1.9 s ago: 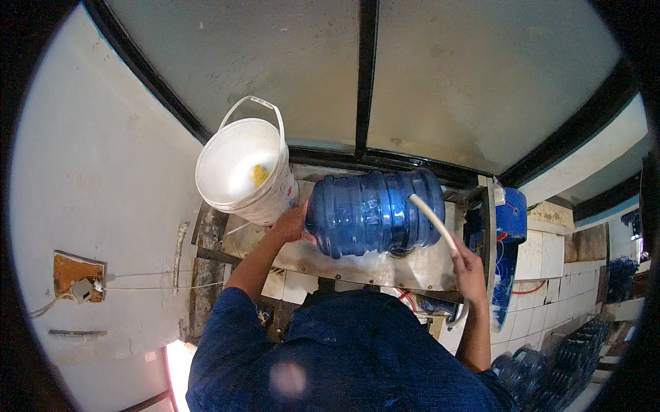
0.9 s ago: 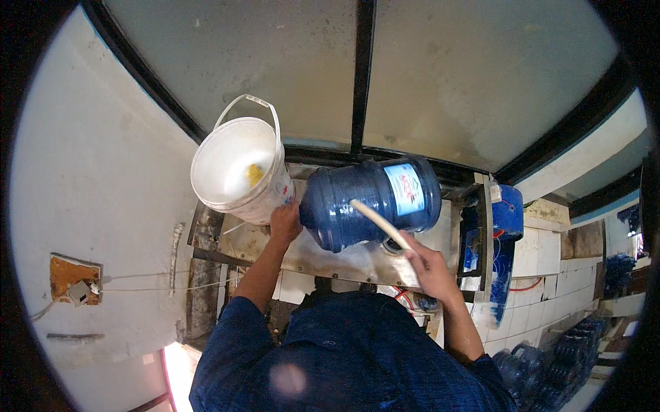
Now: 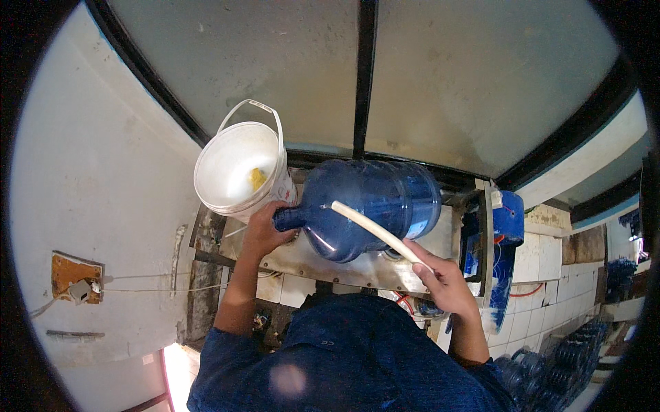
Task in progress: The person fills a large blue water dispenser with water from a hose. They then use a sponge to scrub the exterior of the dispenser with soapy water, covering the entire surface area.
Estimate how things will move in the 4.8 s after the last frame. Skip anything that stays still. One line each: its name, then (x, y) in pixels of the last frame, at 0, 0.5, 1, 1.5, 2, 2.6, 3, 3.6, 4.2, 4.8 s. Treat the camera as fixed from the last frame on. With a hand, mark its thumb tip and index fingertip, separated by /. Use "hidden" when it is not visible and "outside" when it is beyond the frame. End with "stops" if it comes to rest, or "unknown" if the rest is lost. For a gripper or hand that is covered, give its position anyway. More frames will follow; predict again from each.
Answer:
large blue water jug: (363, 209) (353, 183) (348, 185) (345, 186) (348, 181) stops
white hose: (382, 233) (408, 213) (390, 239) (421, 240) (406, 261) (427, 272) (434, 263) (444, 240) (459, 240) (445, 256)
left hand: (296, 231)/(288, 206) (375, 153)/(361, 138) (338, 178)/(320, 143) (310, 223)/(316, 220) (403, 242)/(409, 252) (431, 260)/(428, 278) (438, 246)/(436, 263) (442, 196)/(444, 205) (412, 223)/(416, 222) (317, 233)/(319, 227)
right hand: (415, 268)/(408, 242) (446, 268)/(442, 240) (423, 277)/(420, 253) (440, 278)/(438, 259) (420, 276)/(413, 268) (410, 202)/(412, 201) (445, 203)/(435, 205) (434, 306)/(443, 291) (457, 238)/(460, 229) (445, 207)/(452, 198)

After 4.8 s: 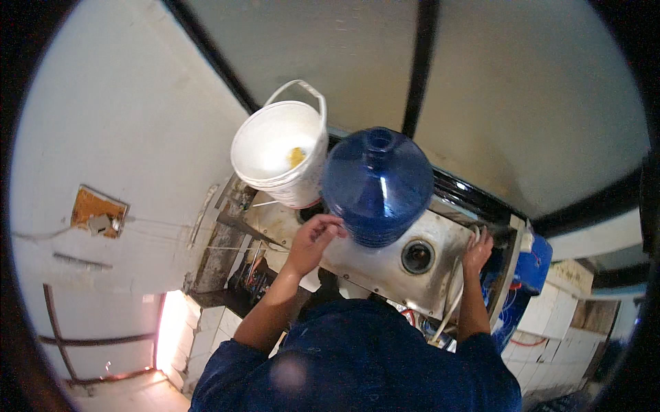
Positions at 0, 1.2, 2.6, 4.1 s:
yellow and green sponge: (297, 157) (327, 180) (333, 168) (311, 162)
left hand: (335, 227)/(340, 222) (258, 155)/(263, 146) stops
right hand: (475, 234)/(485, 226) (316, 204)/(316, 198) (325, 175)/(323, 168) (295, 158)/(297, 156)

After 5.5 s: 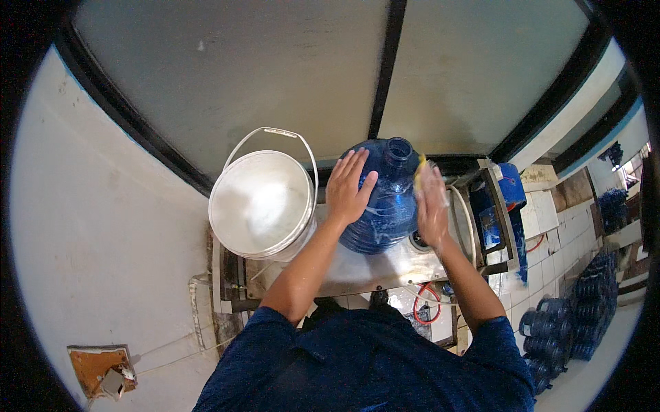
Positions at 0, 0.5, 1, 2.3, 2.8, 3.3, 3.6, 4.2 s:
large blue water jug: (384, 198) (392, 198) (402, 200) (390, 191) (399, 197) (392, 198) (400, 207) (409, 205)
yellow and green sponge: (421, 173) (417, 171) (407, 143) (399, 166) (409, 175) (398, 179) (406, 143) (418, 184)
left hand: (375, 173)/(364, 151) (380, 177)/(360, 154) (384, 189)/(359, 172) (380, 137)/(379, 122) (379, 125)/(404, 133) (381, 114)/(408, 127) (384, 139)/(397, 129) (379, 142)/(401, 130)
right hand: (414, 190)/(419, 168) (420, 173)/(425, 153) (412, 141)/(396, 141) (399, 146)/(388, 146) (412, 144)/(394, 144) (411, 150)/(395, 146) (417, 127)/(398, 141) (424, 166)/(412, 156)

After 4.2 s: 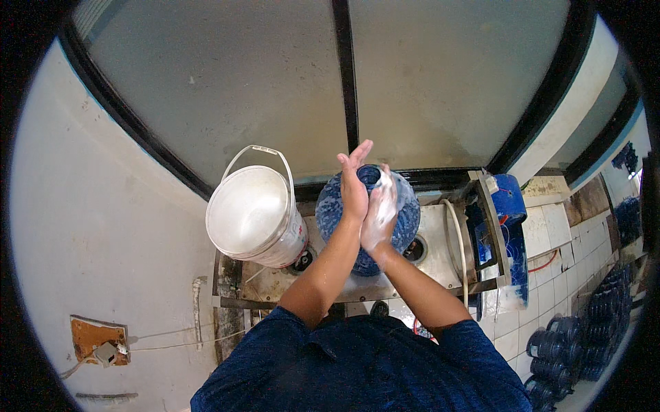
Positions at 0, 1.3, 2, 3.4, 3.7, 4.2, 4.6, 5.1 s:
yellow and green sponge: (379, 196) (409, 178) (385, 188) (393, 193) (376, 184) (386, 182) (423, 194) (408, 196)
left hand: (338, 156)/(369, 144) (391, 176)/(388, 157) (380, 173)/(372, 157) (376, 174)/(365, 167) (376, 183)/(368, 170) (381, 183)/(372, 169) (392, 186)/(382, 174) (382, 193)/(363, 177)
right hand: (382, 179)/(377, 170) (403, 175)/(405, 168) (382, 195)/(384, 175) (389, 192)/(387, 169) (369, 188)/(365, 172) (380, 177)/(381, 164) (414, 192)/(416, 183) (407, 189)/(401, 179)

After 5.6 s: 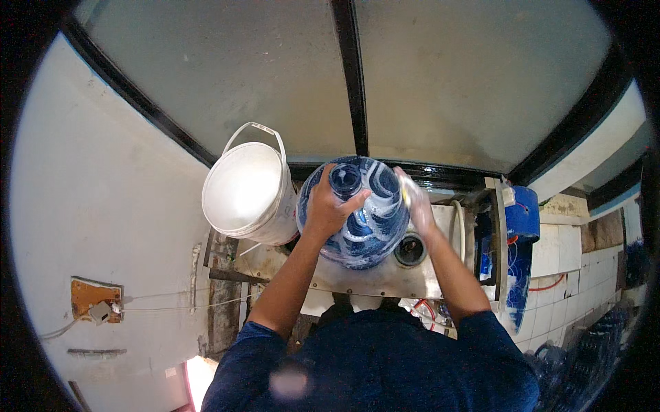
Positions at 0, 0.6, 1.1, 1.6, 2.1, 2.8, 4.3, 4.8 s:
large blue water jug: (354, 212) (353, 213) (353, 212) (343, 204) (362, 207) (377, 206) (365, 186) (370, 189)
yellow and green sponge: (405, 190) (389, 170) (398, 185) (397, 196) (419, 197) (419, 168) (366, 198) (324, 175)
left hand: (367, 192)/(349, 171) (366, 194)/(351, 172) (365, 179)/(355, 165) (359, 172)/(350, 163) (387, 179)/(379, 169) (389, 172)/(386, 158) (348, 199)/(321, 176) (327, 168)/(320, 154)
right hand: (400, 184)/(391, 170) (388, 166)/(379, 163) (397, 180)/(390, 164) (404, 196)/(398, 170) (419, 193)/(416, 172) (422, 163)/(416, 153) (358, 206)/(361, 183) (312, 189)/(314, 174)

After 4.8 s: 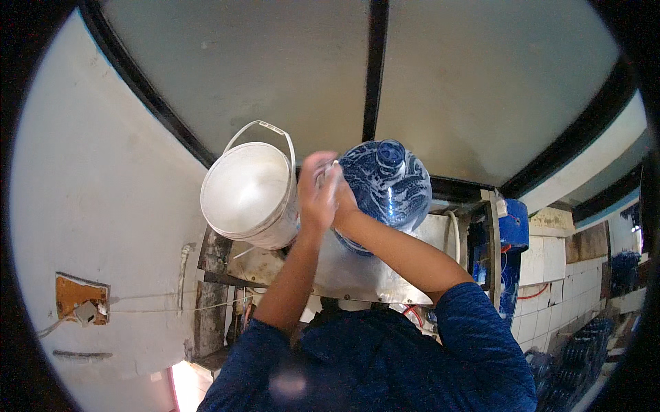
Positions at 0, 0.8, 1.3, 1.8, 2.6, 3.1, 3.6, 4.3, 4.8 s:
large blue water jug: (382, 196) (387, 203) (389, 205) (387, 208) (370, 201) (366, 199) (363, 195) (365, 195) (363, 200)
yellow and green sponge: (330, 180) (395, 199) (423, 168) (422, 177) (400, 202) (396, 184) (386, 149) (361, 147) (409, 207)
left hand: (341, 173)/(333, 159) (405, 171)/(396, 159) (410, 185)/(406, 171) (404, 195)/(406, 179) (388, 157)/(373, 151) (368, 195)/(341, 162) (376, 199)/(331, 161) (371, 196)/(324, 165) (353, 188)/(334, 149)
right hand: (318, 193)/(320, 178) (388, 204)/(395, 186) (424, 167)/(414, 159) (424, 171)/(415, 162) (399, 201)/(403, 180) (390, 185)/(394, 166) (379, 150)/(372, 146) (355, 149)/(349, 149) (410, 208)/(411, 181)

